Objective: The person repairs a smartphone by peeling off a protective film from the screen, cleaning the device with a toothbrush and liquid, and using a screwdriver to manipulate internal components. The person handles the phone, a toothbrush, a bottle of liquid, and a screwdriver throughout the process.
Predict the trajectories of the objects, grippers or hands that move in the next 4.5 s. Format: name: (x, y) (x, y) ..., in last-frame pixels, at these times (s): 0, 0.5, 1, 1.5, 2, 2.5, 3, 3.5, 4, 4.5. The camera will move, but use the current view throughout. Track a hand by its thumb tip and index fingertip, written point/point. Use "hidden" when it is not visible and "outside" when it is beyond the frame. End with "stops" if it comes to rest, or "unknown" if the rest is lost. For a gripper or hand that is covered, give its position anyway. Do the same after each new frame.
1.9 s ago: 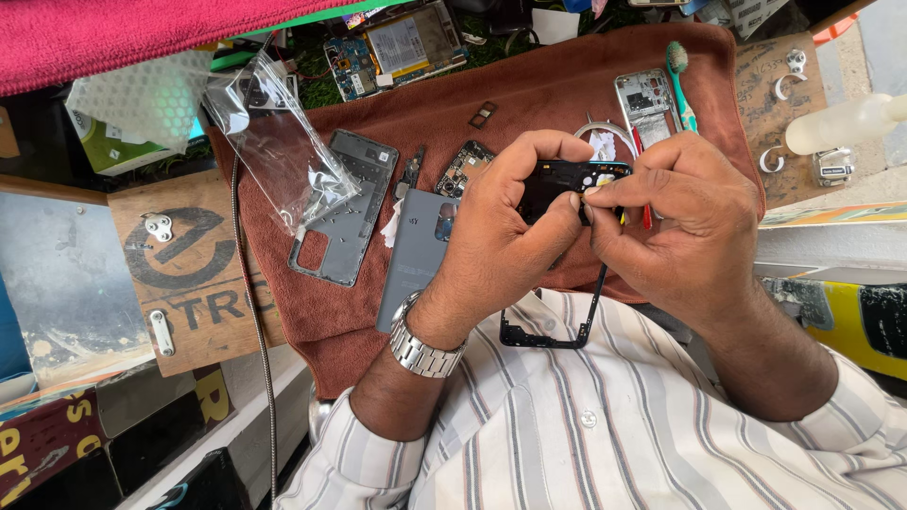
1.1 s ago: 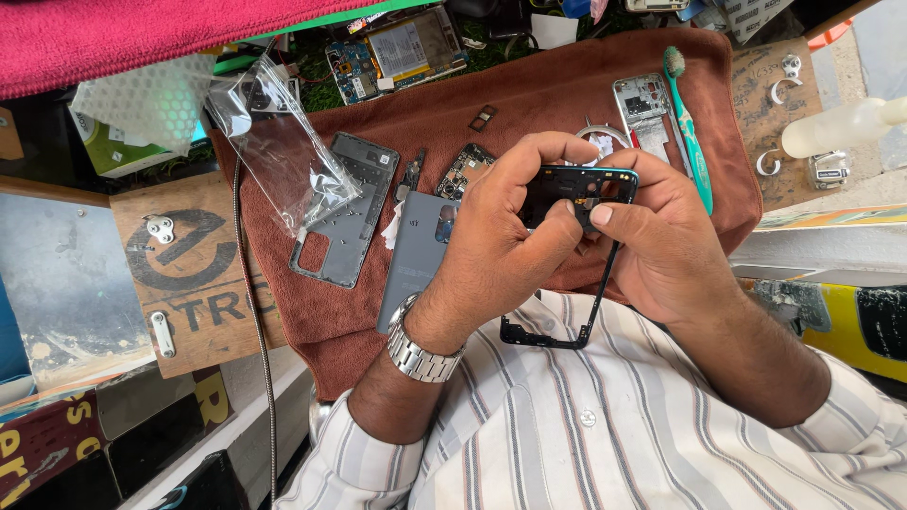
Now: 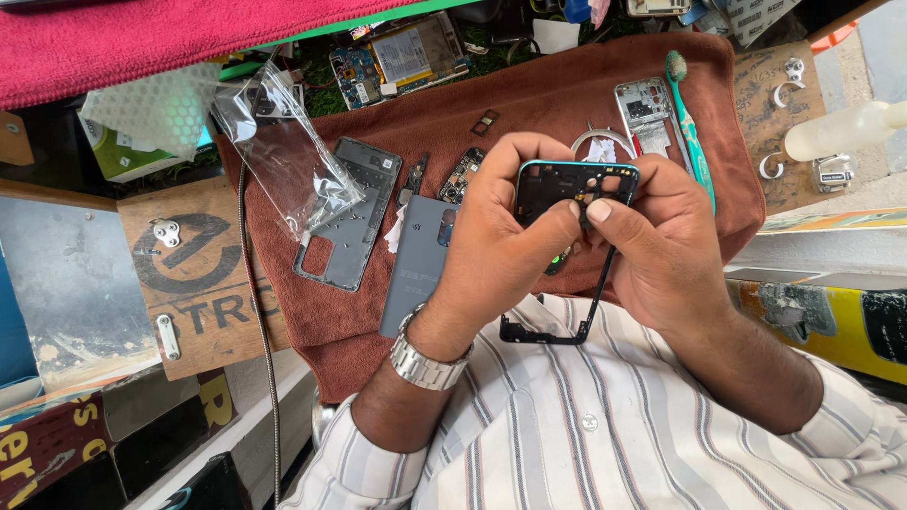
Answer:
phone mid-frame with purple-teal edges: (563, 252) (565, 241) (539, 212) (613, 157) (604, 168) (594, 170) (559, 183) stops
grey Samsung back cover: (418, 266) (418, 266) (418, 266) (418, 266) (411, 272) (413, 276) (408, 295) (366, 301) (399, 293) (378, 309)
small clear plastic pouch: hidden hidden hidden (441, 228) (441, 228) (441, 228) (440, 228) (432, 243) (550, 207) (569, 211)
black and blue camera lens cover: hidden hidden hidden (441, 231) (441, 231) (441, 231) (446, 240) (436, 244) (547, 215) hidden
left hand: (580, 205)/(568, 166) (572, 210)/(573, 201) (530, 169)/(519, 171) (409, 188)/(384, 184) (419, 250)/(389, 205) (416, 237)/(396, 205) (415, 240)/(406, 222) (356, 253)/(333, 238) (430, 228)/(429, 221) (580, 251)/(539, 238)
right hand: (605, 208)/(611, 199) (596, 219)/(607, 214) (590, 218)/(596, 185) (658, 151)/(659, 148) (647, 152)/(651, 154) (645, 154)/(648, 151) (595, 168)/(606, 144) (448, 269)/(437, 233) (573, 199)/(556, 197) (591, 200)/(592, 198)

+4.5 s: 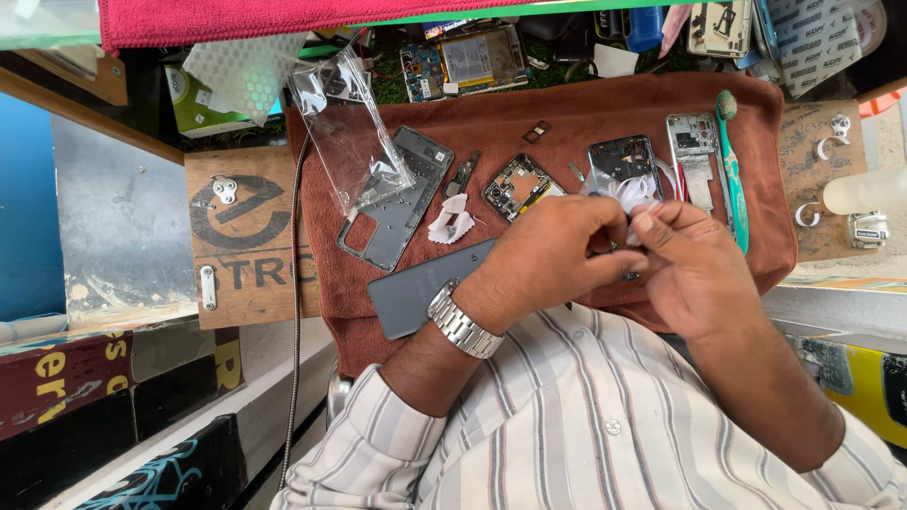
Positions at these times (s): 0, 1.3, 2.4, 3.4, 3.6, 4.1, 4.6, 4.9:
small clear plastic pouch: (629, 227) (605, 227) (620, 241) (605, 235) (609, 234) (600, 228) (614, 198) (611, 197)
black and blue camera lens cover: hidden hidden hidden (596, 241) (597, 238) (589, 227) (592, 222) (594, 218)
left hand: (643, 265)/(602, 247) (603, 236)/(591, 238) (606, 267)/(595, 263) (605, 264)/(616, 208) (605, 257)/(621, 213) (594, 243)/(608, 202) (639, 256)/(647, 169) (635, 250)/(646, 165)
right hand: (651, 220)/(652, 218) (620, 228)/(605, 229) (609, 238)/(609, 219) (618, 229)/(632, 217) (624, 228)/(643, 215) (628, 233)/(628, 209) (632, 217)/(628, 190) (638, 230)/(625, 189)

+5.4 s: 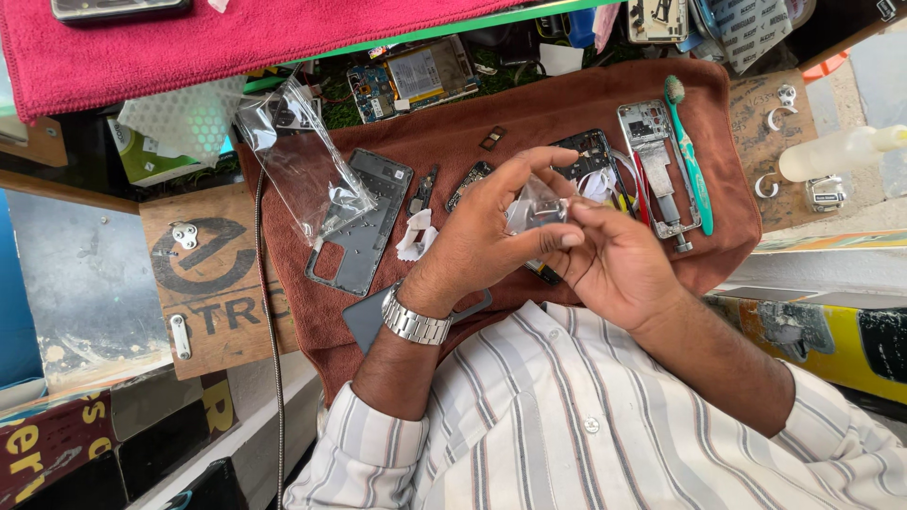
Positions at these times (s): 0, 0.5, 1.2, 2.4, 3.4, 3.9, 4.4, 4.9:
phone mid-frame with purple-teal edges: (595, 184) (595, 184) (595, 184) (595, 184) (573, 192) (582, 191) (585, 187) (576, 202)
small clear plastic pouch: (536, 208) (500, 211) (414, 215) hidden hidden hidden hidden (394, 224)
black and blue camera lens cover: (544, 213) (527, 230) (523, 235) (439, 239) (439, 239) hidden hidden hidden
left hand: (575, 240)/(571, 160) (465, 155)/(513, 172) (430, 236)/(428, 202) (439, 224)/(408, 234) (443, 200)/(427, 197) (484, 204)/(470, 190) (492, 197)/(479, 181) (537, 189)/(498, 118)
right hand: (585, 202)/(548, 186) (554, 222)/(534, 213) (545, 223)/(521, 220) (541, 201)/(489, 226) (561, 226)/(569, 205) (574, 222)/(584, 222) (575, 215)/(581, 211) (616, 214)/(618, 211)

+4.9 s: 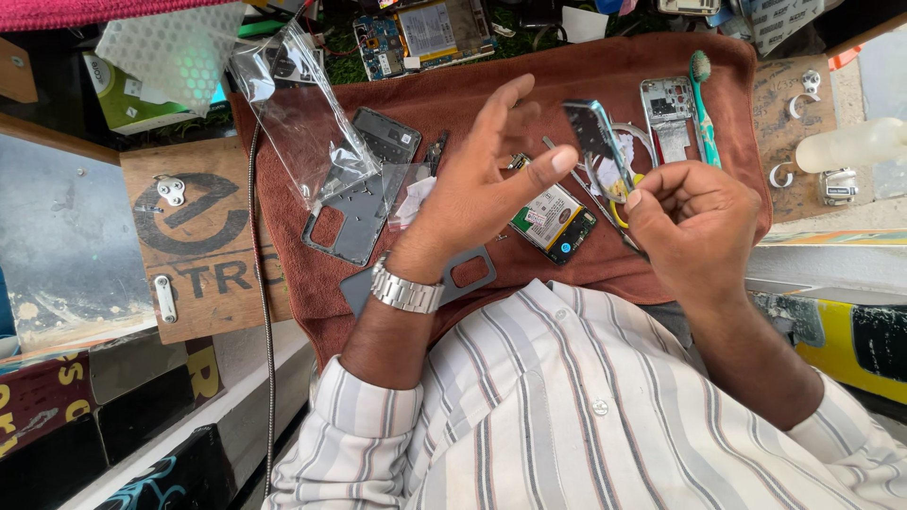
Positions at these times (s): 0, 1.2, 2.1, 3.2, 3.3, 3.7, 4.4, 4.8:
phone mid-frame with purple-teal edges: (612, 173) (528, 182) (443, 151) (529, 212) (529, 213) (531, 214) (543, 216) (552, 228)
thin silver side button: hidden hidden (541, 208) (615, 254) (611, 253) (607, 245) (630, 233) (669, 185)
left hand: (563, 161)/(523, 84) (565, 191)/(556, 78) (401, 91)/(467, 21) (529, 157)/(598, 78) (529, 157)/(598, 78) (537, 160)/(603, 83) (535, 144)/(593, 83) (533, 109)/(638, 137)
right hand: (637, 195)/(639, 192) (631, 145)/(630, 116) (548, 205)/(544, 206) (621, 259)/(638, 258) (621, 258)/(638, 254) (616, 254)/(658, 215) (641, 240)/(637, 213) (684, 184)/(705, 180)

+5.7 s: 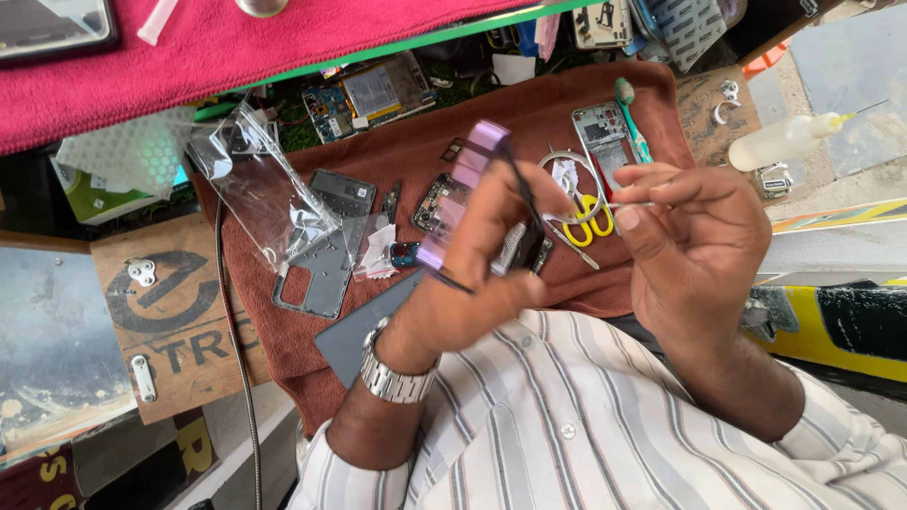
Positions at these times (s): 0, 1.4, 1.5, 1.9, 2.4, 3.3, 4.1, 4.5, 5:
phone mid-frame with purple-teal edges: (489, 213) (504, 227) (481, 216) (499, 225) (520, 233) (545, 249) (521, 226) (530, 242) (536, 249)
thin silver side button: (624, 205) (587, 220) (564, 222) (565, 213) (568, 212) hidden hidden hidden hidden
left hand: (538, 288)/(539, 177) (525, 274)/(555, 172) (475, 258)/(532, 157) (546, 260)/(531, 150) (569, 290)/(540, 175) (578, 298)/(568, 186) (569, 278)/(544, 157) (543, 219)/(582, 191) (537, 201)/(519, 221)
right hand: (627, 207)/(664, 190) (596, 224)/(600, 221) (582, 235)/(586, 231) (565, 219)/(580, 220) (573, 220)/(588, 224) (571, 213)/(587, 219) (567, 223)/(574, 211) (590, 244)/(594, 241) (577, 250)/(570, 235)

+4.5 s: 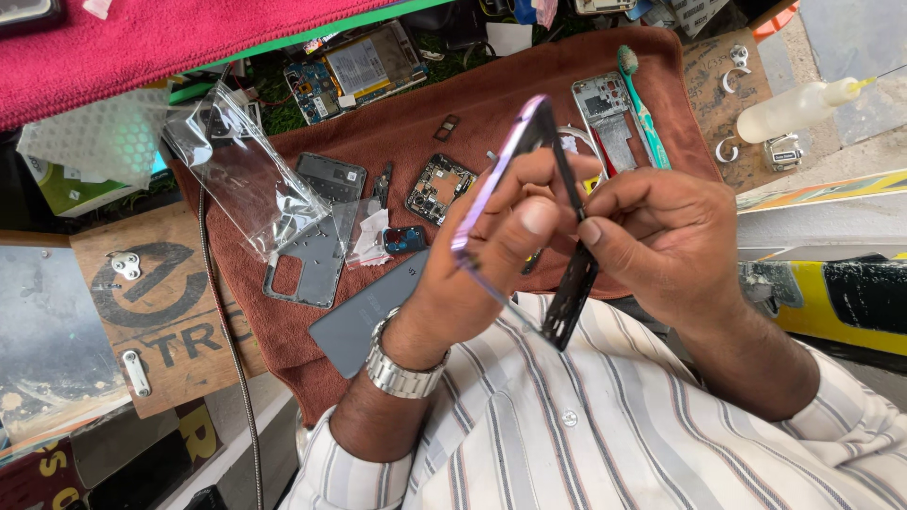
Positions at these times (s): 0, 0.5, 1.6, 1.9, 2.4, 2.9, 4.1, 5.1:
phone mid-frame with purple-teal edges: (527, 224) (533, 231) (545, 244) (567, 247) (548, 246) (541, 251) (484, 223) (351, 165)
left hand: (539, 200)/(583, 167) (533, 179)/(515, 201) (551, 190)/(531, 212) (571, 205)/(546, 217) (557, 195)/(535, 206) (565, 207)/(544, 206) (511, 172)/(518, 164) (272, 146)/(347, 53)
right hand: (592, 225)/(596, 221) (577, 231)/(570, 215) (585, 233)/(589, 220) (577, 236)/(581, 229) (581, 240)/(589, 224) (580, 232)/(598, 225) (594, 209)/(582, 182) (476, 267)/(476, 249)

